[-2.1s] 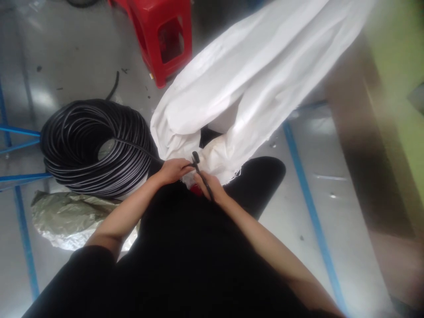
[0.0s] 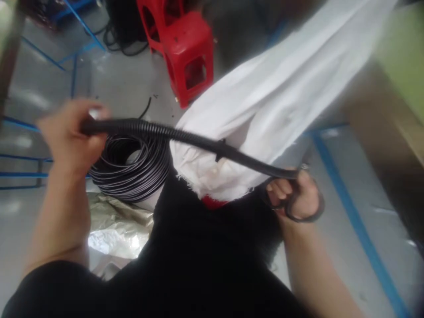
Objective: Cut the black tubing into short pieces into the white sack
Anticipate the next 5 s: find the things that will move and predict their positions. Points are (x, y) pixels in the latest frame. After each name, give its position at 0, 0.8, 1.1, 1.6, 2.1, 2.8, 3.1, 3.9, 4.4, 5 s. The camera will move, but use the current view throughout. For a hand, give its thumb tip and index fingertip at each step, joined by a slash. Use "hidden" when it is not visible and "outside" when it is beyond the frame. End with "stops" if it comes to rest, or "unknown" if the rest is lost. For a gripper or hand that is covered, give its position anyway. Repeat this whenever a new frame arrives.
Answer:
black corrugated tubing: (182, 136) (219, 174) (206, 162) (213, 165) (209, 163) (211, 163) (211, 163) (209, 162) (211, 163) (213, 163)
black-handled scissors: (295, 191) (243, 173) (224, 181) (224, 179) (224, 177) (222, 179) (220, 178) (220, 179) (221, 179) (224, 176)
left hand: (94, 121)/(92, 113) (216, 179)/(220, 178) (204, 166)/(204, 171) (210, 168)/(208, 172) (209, 165)/(205, 170) (209, 167)/(207, 166) (208, 165)/(206, 167) (209, 164)/(205, 167) (210, 166)/(201, 171) (213, 166)/(206, 171)
right hand: (302, 167)/(291, 183) (236, 165)/(235, 174) (217, 180)/(217, 183) (217, 177)/(217, 183) (219, 170)/(215, 179) (217, 174)/(214, 181) (215, 176)/(214, 183) (215, 176)/(216, 185) (215, 177)/(215, 185) (218, 172)/(218, 180)

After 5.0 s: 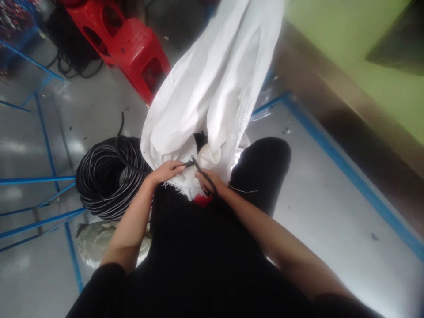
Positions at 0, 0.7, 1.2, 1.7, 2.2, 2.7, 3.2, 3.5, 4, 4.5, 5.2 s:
black corrugated tubing: (187, 164) (183, 157) (189, 164) (189, 165) (188, 161) (185, 165) (177, 164) (182, 167) stops
left hand: (187, 168)/(184, 174) (181, 163)/(181, 167) (188, 167)/(184, 174) (188, 168)/(186, 174) (185, 166)/(184, 170) (184, 168)/(182, 175) (175, 167)/(176, 168) (185, 169)/(186, 172) (180, 170)/(183, 171) (183, 168)/(183, 173) (188, 171)/(190, 173)
right hand: (194, 172)/(198, 179) (194, 173)/(196, 178) (193, 178)/(193, 179) (194, 178)/(195, 181) (194, 176)/(195, 176) (192, 176)/(198, 185) (192, 176)/(198, 184) (190, 180)/(193, 182) (191, 179)/(193, 181) (191, 176)/(197, 185) (191, 169)/(194, 172)

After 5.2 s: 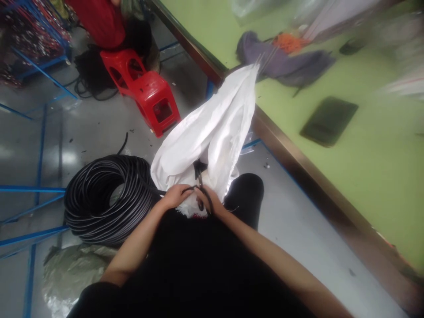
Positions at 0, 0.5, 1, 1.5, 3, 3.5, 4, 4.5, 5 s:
black-handled scissors: (203, 193) (207, 189) (201, 197) (200, 199) (200, 199) (202, 195) (205, 191) (201, 200) (199, 201)
left hand: (192, 191)/(193, 193) (184, 186)/(186, 184) (188, 188)/(190, 189) (185, 188)/(185, 191) (189, 190)/(189, 191) (191, 194)/(191, 195) (183, 189)/(184, 187) stops
right hand: (196, 189)/(197, 193) (201, 187)/(200, 192) (193, 197)/(193, 199) (193, 198)/(197, 206) (193, 198)/(196, 203) (195, 194)/(199, 203) (200, 190)/(201, 198) (193, 199)/(193, 201) (192, 200)/(196, 206)

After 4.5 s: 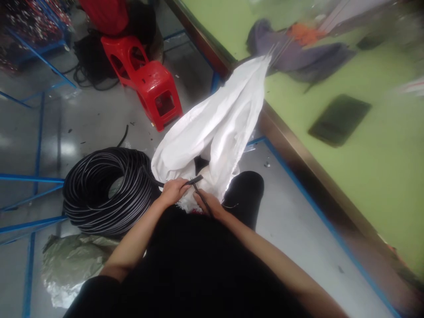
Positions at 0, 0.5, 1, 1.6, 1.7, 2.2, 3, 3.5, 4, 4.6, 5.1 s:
black corrugated tubing: (189, 182) (186, 183) (191, 193) (187, 177) (189, 182) (188, 183) (188, 185) (190, 189) (193, 199) (193, 188) (197, 190)
left hand: (189, 186)/(189, 186) (186, 185)/(187, 185) (195, 195)/(198, 193) (185, 182)/(184, 181) (188, 184)/(187, 184) (188, 186)/(187, 188) (188, 189)/(189, 190) (192, 192)/(194, 190) (189, 203)/(193, 199) (188, 195)/(190, 191) (201, 198)/(199, 194)
right hand: (193, 194)/(192, 196) (192, 196)/(195, 202) (194, 191)/(196, 198) (194, 196)/(193, 195) (194, 195)/(193, 194) (193, 194)/(196, 201) (193, 196)/(195, 200) (195, 192)/(198, 199) (201, 195)/(203, 201) unknown

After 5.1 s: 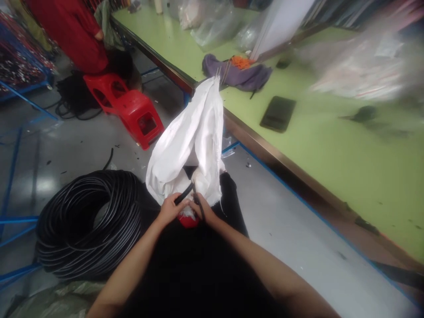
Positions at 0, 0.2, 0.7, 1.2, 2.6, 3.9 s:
black corrugated tubing: (184, 194) (188, 200) (185, 195) (175, 183) (179, 186) (178, 175)
black-handled scissors: (194, 202) (193, 202) (192, 191) (185, 180) (191, 189) (196, 191)
left hand: (188, 200)/(187, 198) (195, 206)/(190, 205) (188, 200)/(189, 200) (180, 186)/(180, 185) (185, 189)/(188, 187) (176, 179)/(179, 182)

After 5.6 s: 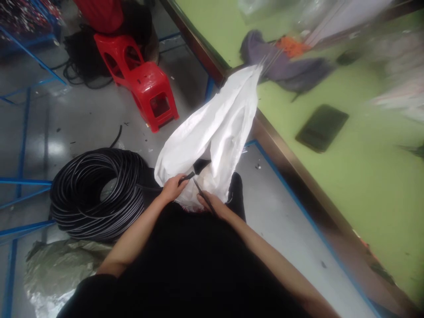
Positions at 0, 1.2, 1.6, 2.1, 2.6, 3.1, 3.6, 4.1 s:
left hand: (188, 181)/(188, 177) (188, 186)/(190, 184) (188, 188)/(190, 187) (187, 182)/(189, 182) (187, 182)/(190, 184) (186, 185)/(188, 177) (184, 184)/(185, 186) (188, 180)/(190, 180)

